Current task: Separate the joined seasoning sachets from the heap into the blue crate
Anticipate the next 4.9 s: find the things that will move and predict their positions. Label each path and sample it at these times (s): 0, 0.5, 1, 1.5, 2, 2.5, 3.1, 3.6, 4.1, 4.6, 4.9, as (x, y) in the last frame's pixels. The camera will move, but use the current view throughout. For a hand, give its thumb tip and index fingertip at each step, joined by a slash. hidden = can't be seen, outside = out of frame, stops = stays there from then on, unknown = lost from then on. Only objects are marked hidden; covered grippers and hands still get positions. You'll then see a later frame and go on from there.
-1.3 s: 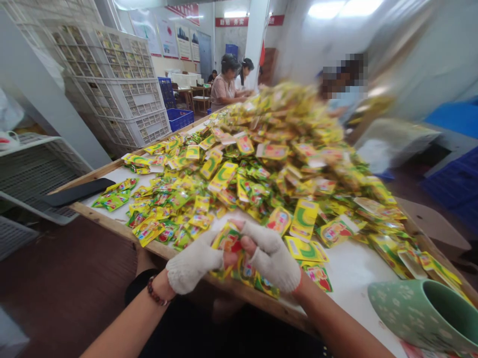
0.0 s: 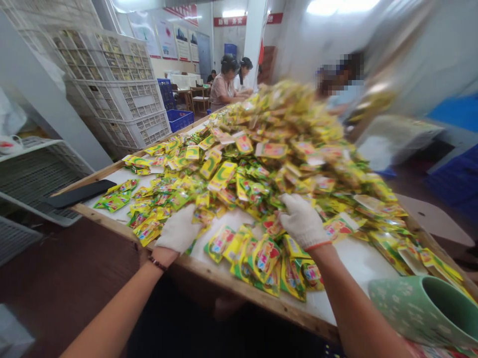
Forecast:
yellow sachet pack with white flap: hidden hidden hidden hidden (276, 205) (240, 203) (234, 231) (239, 235) (240, 236) (241, 238) (236, 232)
green seasoning sachet: hidden (253, 186) (238, 215) (261, 202) (313, 198) (273, 212) (265, 220) (258, 227) (256, 231) hidden hidden
left hand: (201, 220)/(197, 214) (189, 207)/(188, 209) (228, 212)/(222, 211) (258, 206)/(250, 204) (276, 206)/(272, 203) (245, 213)/(231, 201) (231, 240)/(228, 223) (234, 242)/(235, 230) (232, 243)/(236, 226) (242, 243)/(243, 230) (241, 227)/(236, 222)
right hand: (278, 209)/(277, 199) (259, 190)/(254, 187) (241, 215)/(245, 222) (268, 201)/(266, 196) (308, 195)/(307, 191) (267, 211)/(265, 208) (261, 220)/(261, 221) (257, 226)/(256, 229) (255, 230)/(258, 237) (246, 244)/(252, 251) (253, 224)/(260, 214)

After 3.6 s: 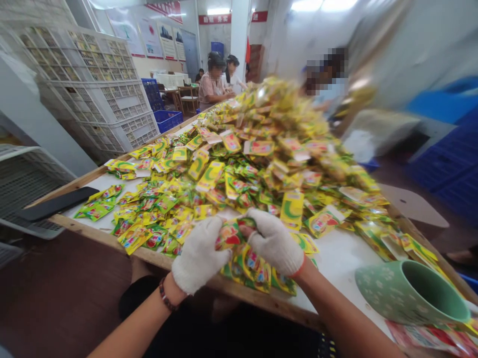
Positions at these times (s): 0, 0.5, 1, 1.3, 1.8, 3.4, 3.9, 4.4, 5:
yellow sachet pack with white flap: (229, 236) (229, 237) (230, 239) (224, 233) (220, 245) (223, 242) (227, 246) (227, 246) hidden
green seasoning sachet: hidden hidden hidden hidden hidden hidden hidden (246, 201) (232, 222)
left hand: (223, 243)/(223, 231) (222, 245)/(224, 227) (231, 243)/(231, 230) (227, 227)/(223, 222) (223, 241)/(218, 229) unknown
right hand: (244, 225)/(243, 228) (243, 229)/(245, 236) (234, 244)/(240, 251) (239, 224)/(246, 213) (227, 239)/(224, 234) (233, 236)/(227, 211) (260, 211)/(258, 213) (249, 201)/(242, 199) (237, 219)/(236, 225)

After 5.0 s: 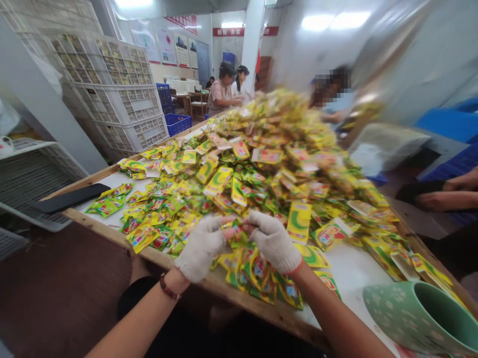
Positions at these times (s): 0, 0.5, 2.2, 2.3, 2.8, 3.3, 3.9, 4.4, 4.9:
yellow sachet pack with white flap: hidden hidden hidden (215, 198) (223, 237) (227, 243) (227, 239) (226, 239) (227, 232)
green seasoning sachet: (240, 228) (235, 228) (233, 235) (239, 235) (248, 230) (242, 238) (244, 235) (241, 237) hidden
left hand: (241, 229)/(239, 224) (234, 222)/(228, 220) unknown
right hand: (245, 225)/(244, 232) (243, 224)/(247, 234) (246, 244)/(229, 238) (249, 241)/(237, 235) (246, 226)/(245, 228) (245, 234)/(245, 239) (245, 232)/(244, 239) (244, 235)/(249, 242) (241, 233)/(238, 233)

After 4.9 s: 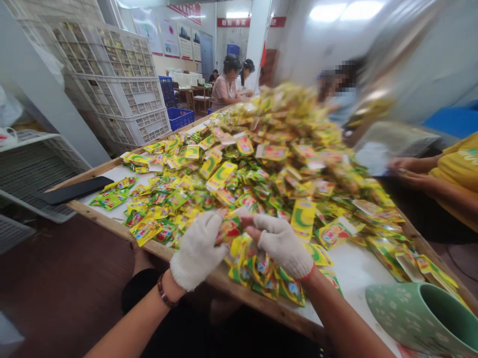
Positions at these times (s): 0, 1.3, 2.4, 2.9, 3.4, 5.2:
yellow sachet pack with white flap: (230, 228) (237, 241) (232, 248) (246, 256) stops
green seasoning sachet: hidden hidden hidden (244, 202) (244, 212) (262, 219)
left hand: (223, 238)/(227, 214) (246, 256)/(245, 238) (241, 243)/(238, 236) (227, 236)/(230, 228) (204, 218)/(200, 223) unknown
right hand: (244, 229)/(241, 229) (240, 231)/(239, 205) (240, 232)/(232, 224) (247, 204)/(247, 202) (244, 213)/(252, 220) (255, 218)/(257, 204)

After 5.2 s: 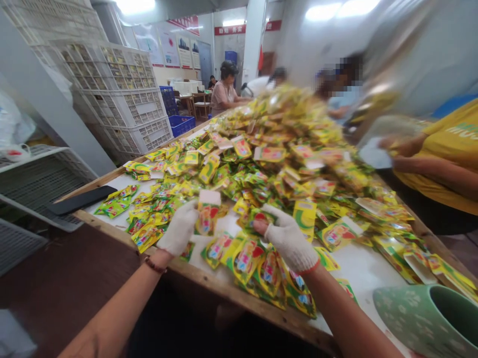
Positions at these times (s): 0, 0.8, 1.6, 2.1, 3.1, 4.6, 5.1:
yellow sachet pack with white flap: hidden (227, 240) (235, 241) (233, 235) (231, 240) (234, 245) (246, 254)
green seasoning sachet: (259, 222) (252, 236) (250, 229) hidden hidden hidden hidden
bunch of yellow sachet packs: (273, 276) (273, 276) (273, 276) (273, 276) (273, 276) (273, 276) (279, 268)
right hand: (252, 222)/(254, 207) (251, 233)/(245, 232) (250, 229)/(246, 222) (249, 230)/(242, 234) (237, 234)/(236, 234) (245, 228)/(238, 223) (310, 249)/(313, 229)

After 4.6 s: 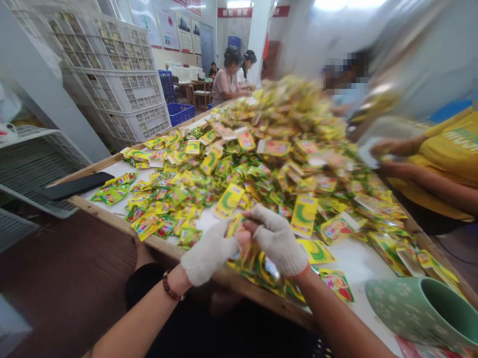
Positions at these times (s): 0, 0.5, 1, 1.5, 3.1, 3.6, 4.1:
yellow sachet pack with white flap: (238, 235) (248, 244) hidden hidden hidden hidden hidden
bunch of yellow sachet packs: (273, 272) (279, 259) (284, 268) (285, 265) (285, 244) outside outside
left hand: (249, 233)/(247, 224) (248, 236)/(236, 228) (269, 270)/(251, 223) (278, 260)/(258, 217) (272, 246)/(255, 216) unknown
right hand: (249, 219)/(242, 214) (310, 241)/(313, 222) (324, 264)/(338, 248) (312, 284)/(314, 269) (294, 249)/(288, 234) unknown

